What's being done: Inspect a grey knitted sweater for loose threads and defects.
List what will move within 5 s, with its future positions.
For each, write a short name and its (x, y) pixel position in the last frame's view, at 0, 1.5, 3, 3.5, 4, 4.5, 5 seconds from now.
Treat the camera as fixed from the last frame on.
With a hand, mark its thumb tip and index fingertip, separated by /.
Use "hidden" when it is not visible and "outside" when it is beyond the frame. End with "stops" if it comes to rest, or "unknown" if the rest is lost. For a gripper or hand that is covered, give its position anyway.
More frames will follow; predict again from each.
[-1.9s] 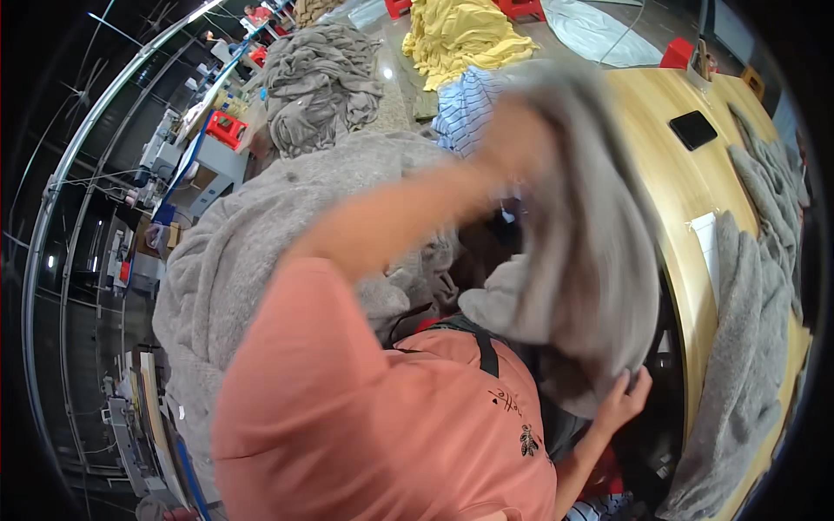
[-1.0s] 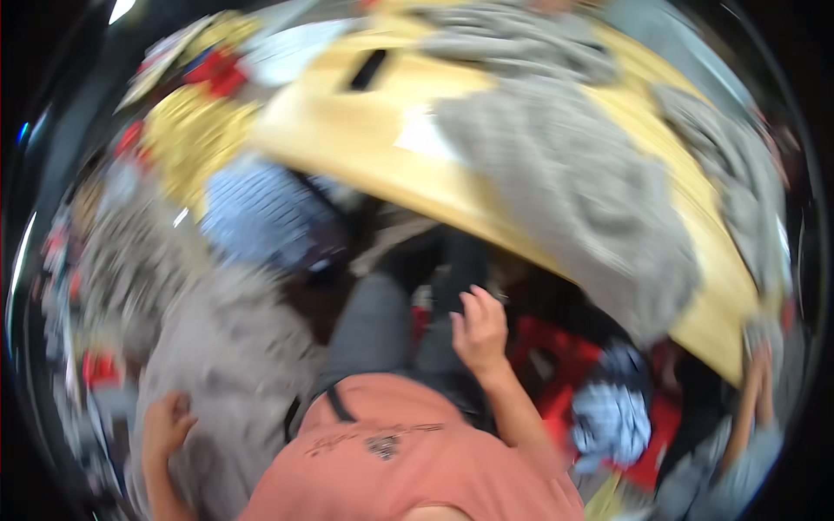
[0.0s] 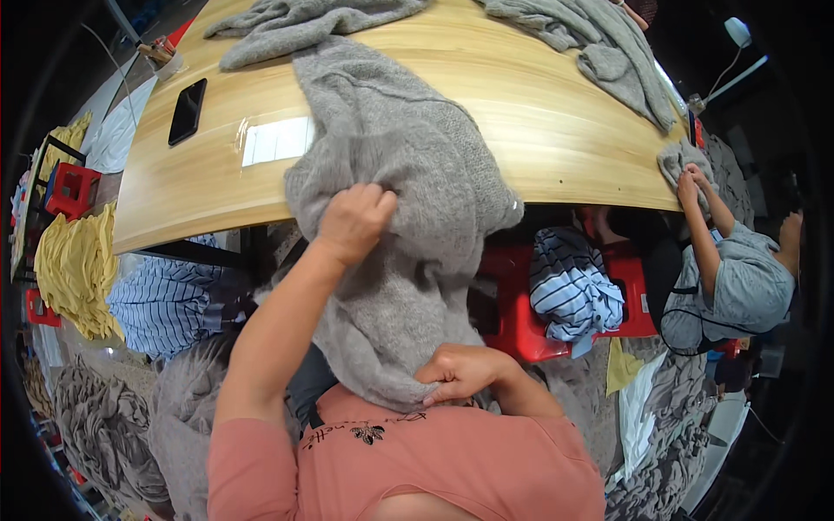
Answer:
grey knitted sweater: (401, 221) (355, 334) (349, 321) (356, 323) (351, 318) stops
left hand: (367, 221)/(381, 195) (290, 399)/(288, 396) (239, 251)/(253, 227) (242, 247)/(241, 237) (386, 326)/(385, 322) (380, 338)/(380, 332) (367, 317)/(370, 313)
right hand: (427, 404)/(447, 383) (454, 287)/(453, 278) (427, 296)/(420, 293) (457, 291)/(458, 277) (407, 350)/(389, 325) (392, 337)/(387, 322) (413, 319)/(416, 300)

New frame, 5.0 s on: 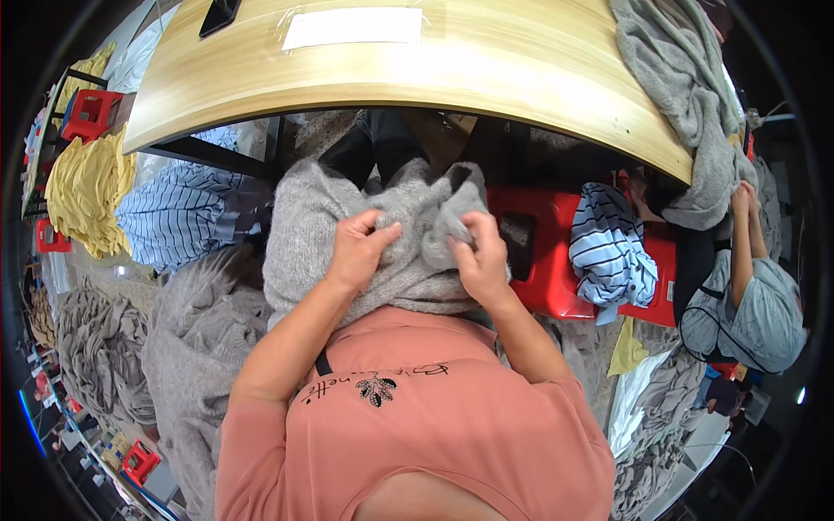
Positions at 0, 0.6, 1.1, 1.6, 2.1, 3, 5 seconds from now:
left hand: (401, 228)/(406, 224) (419, 237)/(408, 245) (405, 242)/(411, 239) (389, 244)/(399, 234) (392, 244)/(399, 233) (385, 200)/(391, 192) (347, 198)/(346, 200)
right hand: (454, 239)/(460, 218) (435, 252)/(428, 243) (432, 244)/(422, 234) (423, 246)/(418, 237) (421, 244)/(419, 242) (474, 200)/(485, 190) (452, 187)/(453, 171)

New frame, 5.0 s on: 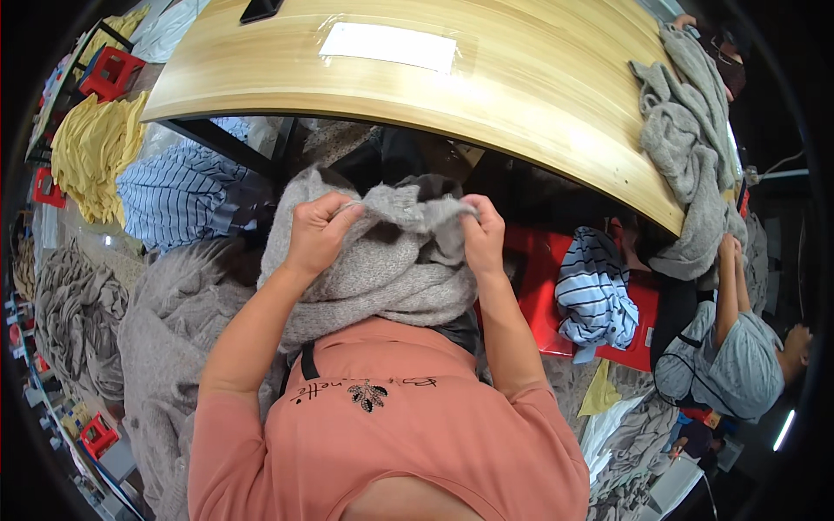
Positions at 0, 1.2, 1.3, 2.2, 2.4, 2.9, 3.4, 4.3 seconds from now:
grey knitted sweater: (378, 254) (363, 255) (354, 252) (371, 254) (382, 260) (372, 248) (365, 246) (365, 250)
left hand: (358, 209)/(357, 211) (374, 253)/(375, 249) (381, 257)/(378, 248) (375, 242)/(376, 241) (376, 233)/(378, 228) (422, 259)/(420, 262) (406, 252)/(410, 251) (402, 258)/(406, 253)
right hand: (455, 215)/(459, 200) (389, 250)/(388, 245) (392, 250)/(394, 247) (411, 267)/(424, 235) (450, 274)/(447, 254) (422, 292)/(411, 281) (426, 255)/(420, 248) (420, 258)/(412, 249)

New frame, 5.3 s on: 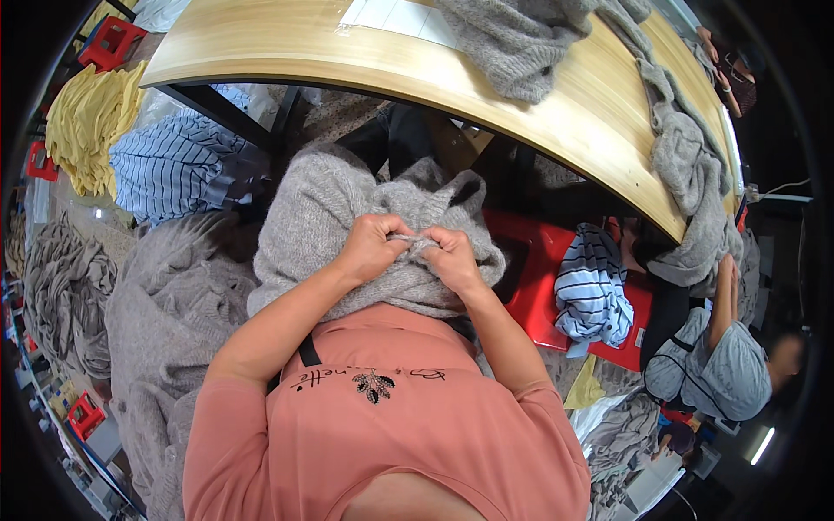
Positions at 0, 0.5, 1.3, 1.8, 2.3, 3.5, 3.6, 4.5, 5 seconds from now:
grey knitted sweater: (369, 231) (368, 232) (397, 227) (413, 230) (405, 228) (459, 216) (460, 216) (421, 233) (404, 237)
left hand: (403, 243)/(410, 238) (400, 242)/(408, 237) (387, 237)/(388, 231) (380, 232)/(379, 227) (381, 227)/(385, 225) (392, 231)/(387, 237) (393, 233)/(388, 239) (394, 241)/(391, 241) (394, 240)/(395, 243)
right hand: (421, 252)/(414, 244) (426, 255)/(426, 246) (404, 248)/(402, 236) (404, 245)/(405, 242) (403, 239)/(402, 235) (409, 265)/(413, 255) (406, 259)/(413, 251) (394, 249)/(397, 239) (396, 247)/(402, 240)

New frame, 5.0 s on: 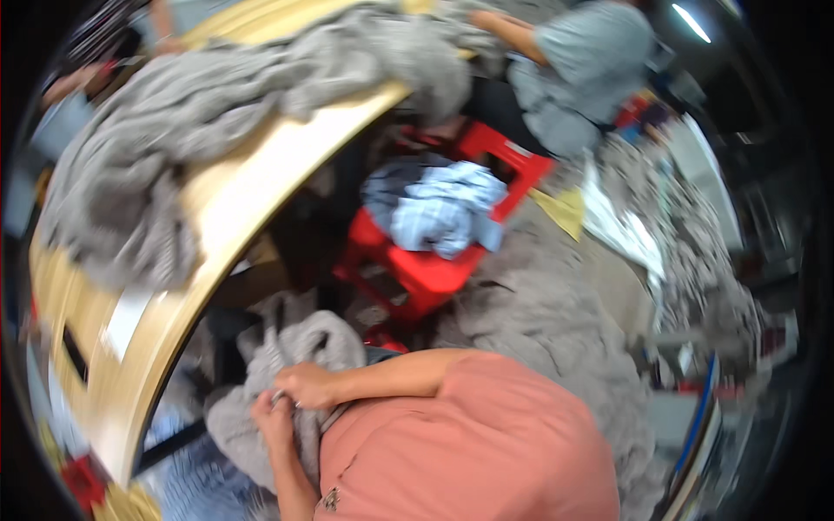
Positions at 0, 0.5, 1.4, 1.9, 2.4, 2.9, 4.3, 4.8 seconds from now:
grey knitted sweater: (287, 388) (276, 425) (273, 429) (272, 418) stops
left hand: (284, 398)/(287, 398) (287, 378)/(285, 376) (279, 375)/(276, 370) (263, 390)/(265, 392) (266, 387)/(270, 388) (284, 388)/(284, 387) (277, 390)/(275, 387) (273, 397)/(271, 393)
right hand: (293, 397)/(289, 390) (293, 369)/(298, 369) (314, 385)/(302, 374) (316, 380)/(306, 381) (312, 391)/(303, 396) (296, 383)/(284, 389) (302, 361)/(292, 359) (282, 382)/(274, 382)

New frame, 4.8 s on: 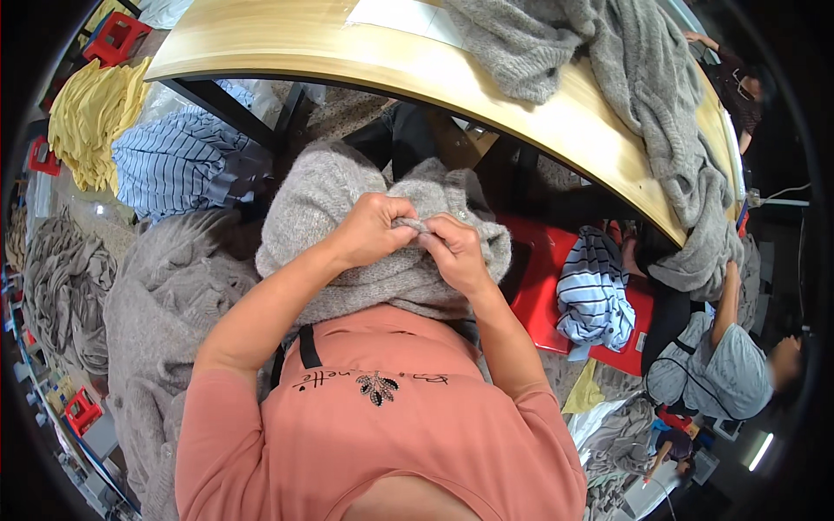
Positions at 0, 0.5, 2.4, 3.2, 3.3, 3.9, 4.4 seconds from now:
grey knitted sweater: (375, 232) (379, 236) (333, 232) (335, 237) (335, 236) (333, 233) (341, 237)
left hand: (409, 233)/(409, 228) (414, 237)/(419, 234) (429, 244)/(428, 246) (420, 234)/(423, 227) (419, 233)/(421, 225) (417, 228)/(418, 224) (412, 228)/(415, 225)
right hand: (430, 237)/(428, 228) (425, 244)/(430, 237) (440, 259)/(430, 251) (441, 232)/(430, 225) (438, 235)/(428, 227) (437, 239)/(428, 230) (437, 242)/(430, 233)

